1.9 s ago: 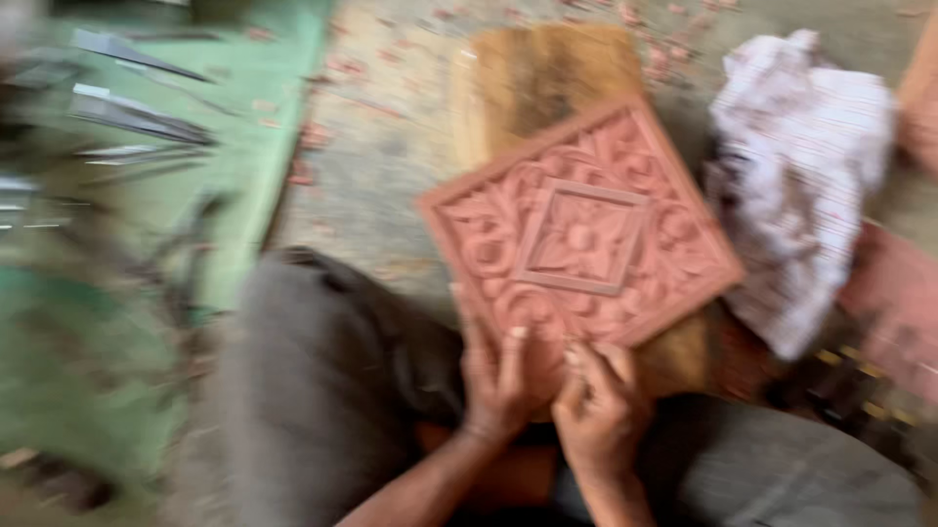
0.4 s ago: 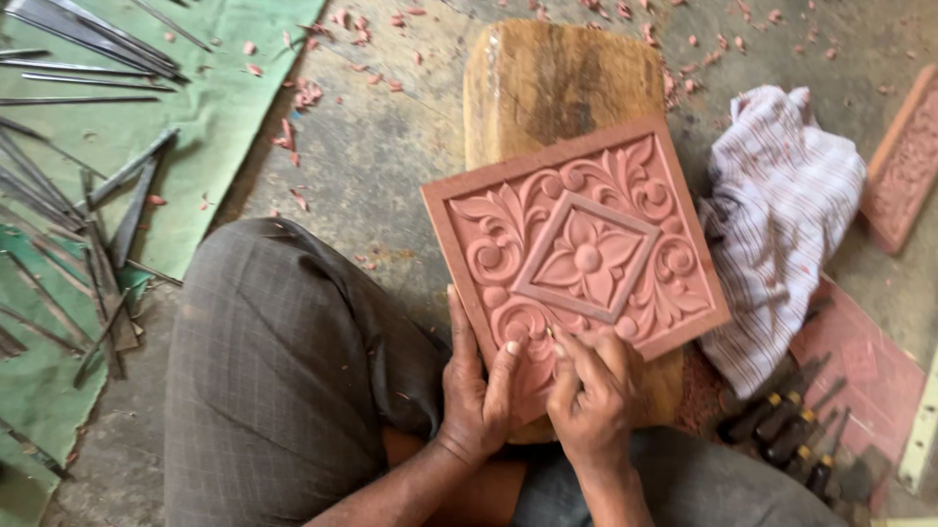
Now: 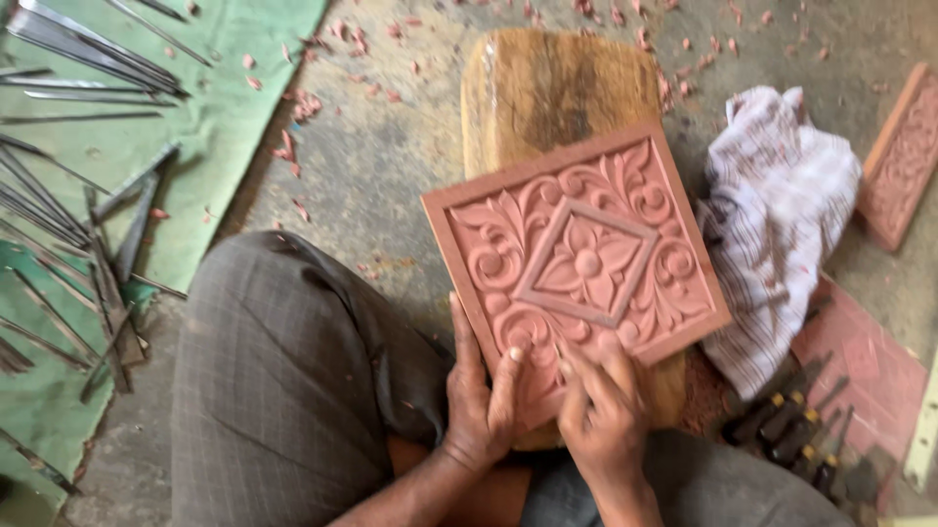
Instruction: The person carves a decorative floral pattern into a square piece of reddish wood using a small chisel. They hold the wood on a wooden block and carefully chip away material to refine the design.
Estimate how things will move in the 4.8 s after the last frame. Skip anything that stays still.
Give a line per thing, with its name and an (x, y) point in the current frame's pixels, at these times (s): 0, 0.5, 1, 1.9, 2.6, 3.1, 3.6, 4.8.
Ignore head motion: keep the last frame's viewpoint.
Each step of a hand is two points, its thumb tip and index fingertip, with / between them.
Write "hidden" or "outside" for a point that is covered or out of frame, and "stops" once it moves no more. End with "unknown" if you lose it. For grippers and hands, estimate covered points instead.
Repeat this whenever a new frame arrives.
small folded gray and yellow sandpaper: (552, 333) (548, 329) hidden hidden hidden (554, 353) (556, 363) (554, 368)
right hand: (576, 361)/(564, 339) (562, 350)/(555, 330) (566, 360)/(561, 339) (567, 356)/(559, 337) (567, 392)/(565, 362) (568, 387)/(559, 358) (571, 393)/(562, 361) (565, 396)/(560, 366)

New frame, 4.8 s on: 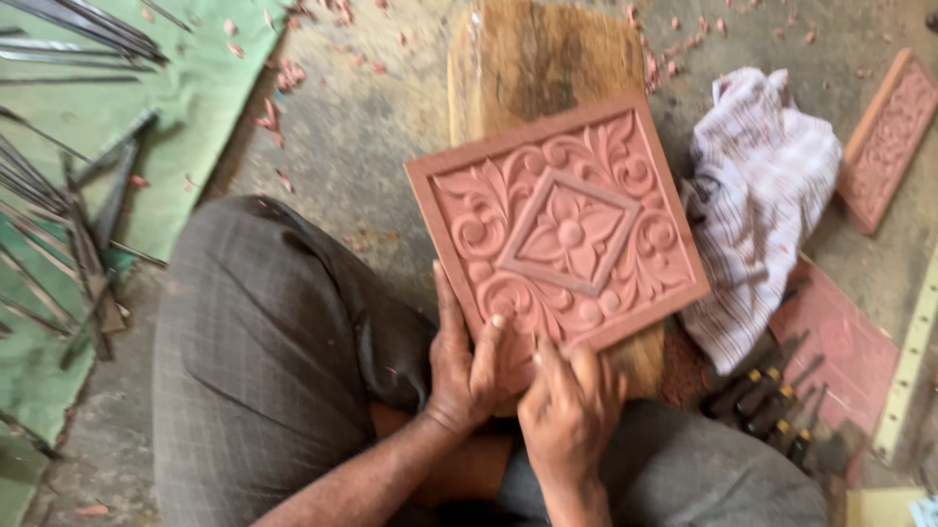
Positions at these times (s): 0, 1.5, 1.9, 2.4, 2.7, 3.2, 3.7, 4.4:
small folded gray and yellow sandpaper: (536, 338) (545, 324) (543, 318) (541, 311) (588, 351) (577, 335) (584, 347) (577, 332)
right hand: (547, 365)/(542, 336) (556, 352)/(550, 323) (560, 355)/(554, 332) (550, 334)/(548, 312) (592, 362)/(602, 333) (577, 342)/(583, 330) (587, 340)/(596, 324) (578, 332)/(579, 319)

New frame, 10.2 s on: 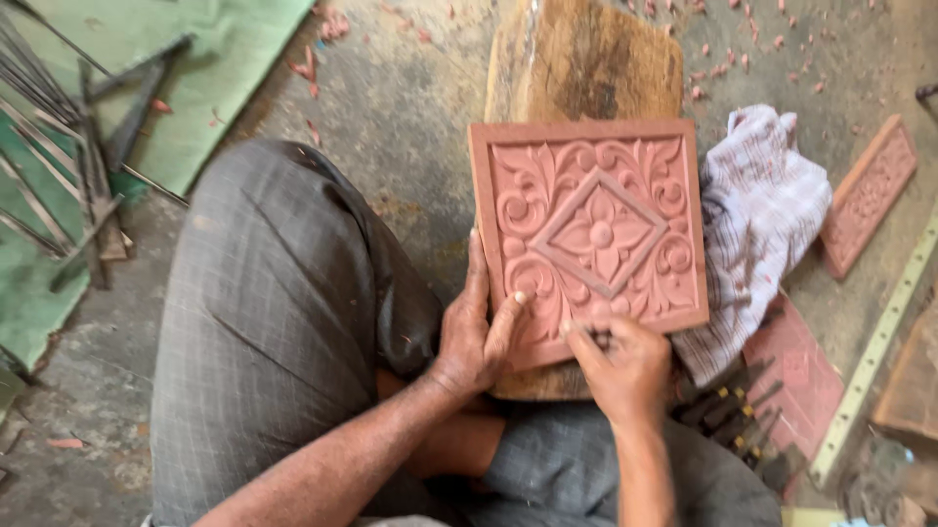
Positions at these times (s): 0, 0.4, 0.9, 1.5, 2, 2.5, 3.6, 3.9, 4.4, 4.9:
small folded gray and yellow sandpaper: (566, 325) (564, 315) (608, 356) (599, 344) (593, 352) (595, 340) (560, 322) (562, 325) (563, 308) (564, 307)
right hand: (574, 330)/(579, 325) (572, 315)/(579, 318) (604, 357)/(597, 340) (589, 345)/(590, 326) (599, 352)/(605, 341) (588, 337)/(590, 327) (569, 320)/(576, 314) (568, 317)/(574, 312) (572, 309)/(576, 304) (570, 307)/(575, 303)

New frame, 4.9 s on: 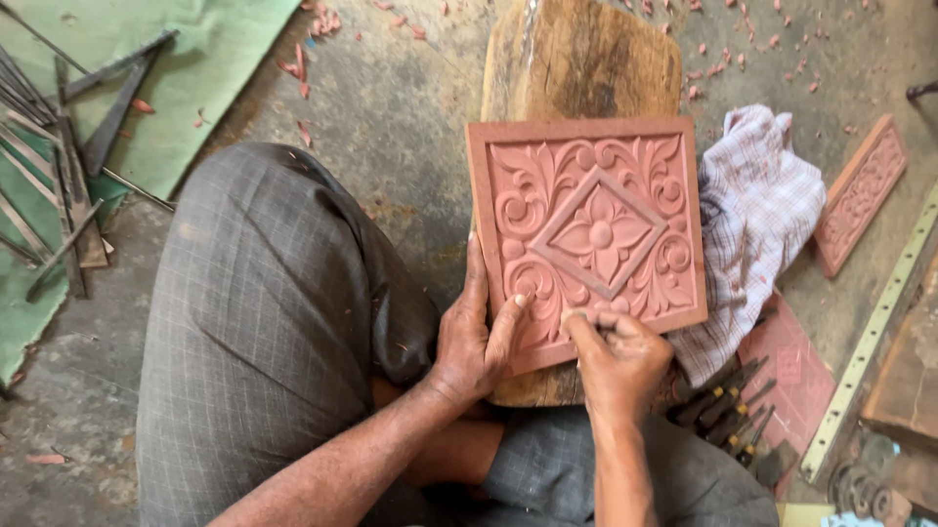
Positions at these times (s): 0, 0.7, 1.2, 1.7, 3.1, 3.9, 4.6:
small folded gray and yellow sandpaper: (569, 313) (572, 338) (571, 310) (566, 338) (598, 365) (569, 343) (568, 339)
left hand: (520, 299)/(469, 232) (522, 310)/(474, 245) (519, 300)/(469, 233) (523, 305)/(472, 236) (539, 347)/(487, 280) (515, 289)/(485, 248) (508, 290)/(482, 255)
right hand: (575, 313)/(580, 308) (574, 334)/(583, 330) (580, 316)/(588, 316) (572, 334)/(574, 329) (596, 368)/(607, 360) (574, 348)/(573, 335) (572, 355)/(574, 333)

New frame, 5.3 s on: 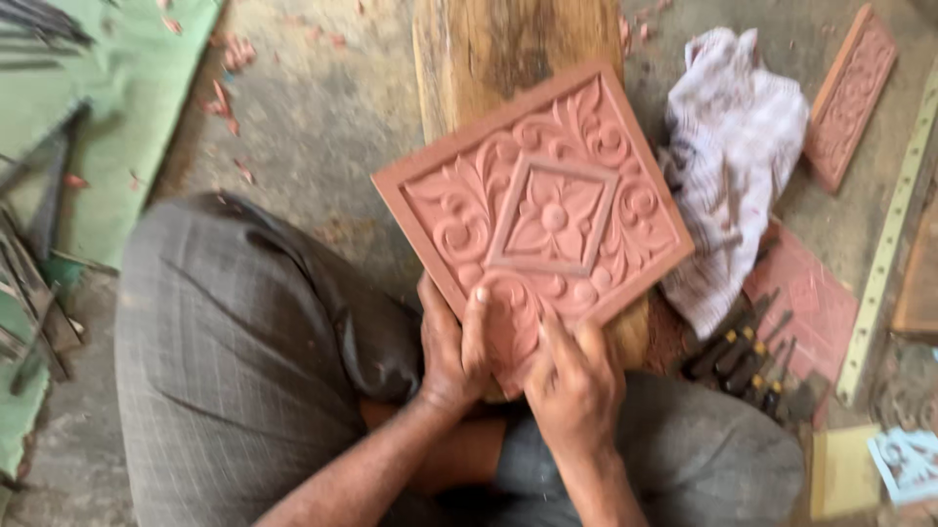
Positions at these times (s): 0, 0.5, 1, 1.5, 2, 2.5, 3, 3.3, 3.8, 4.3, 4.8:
small folded gray and yellow sandpaper: (542, 312) (533, 306) (586, 340) (567, 350) (561, 343) (556, 336) (555, 336) (557, 336) (557, 348) (561, 352) (560, 342)
left hand: (475, 295)/(447, 261) (474, 296)/(449, 266) (469, 287)/(442, 252) (511, 358)/(480, 335) (531, 369)/(445, 273) (551, 398)/(473, 269) stops
right hand: (553, 346)/(549, 313) (548, 330)/(538, 302) (587, 348)/(590, 334) (578, 355)/(573, 349) (563, 341)/(569, 335) (559, 336)/(563, 334) (561, 335)/(562, 334) (565, 334)/(565, 331) (563, 346)/(564, 343) stops

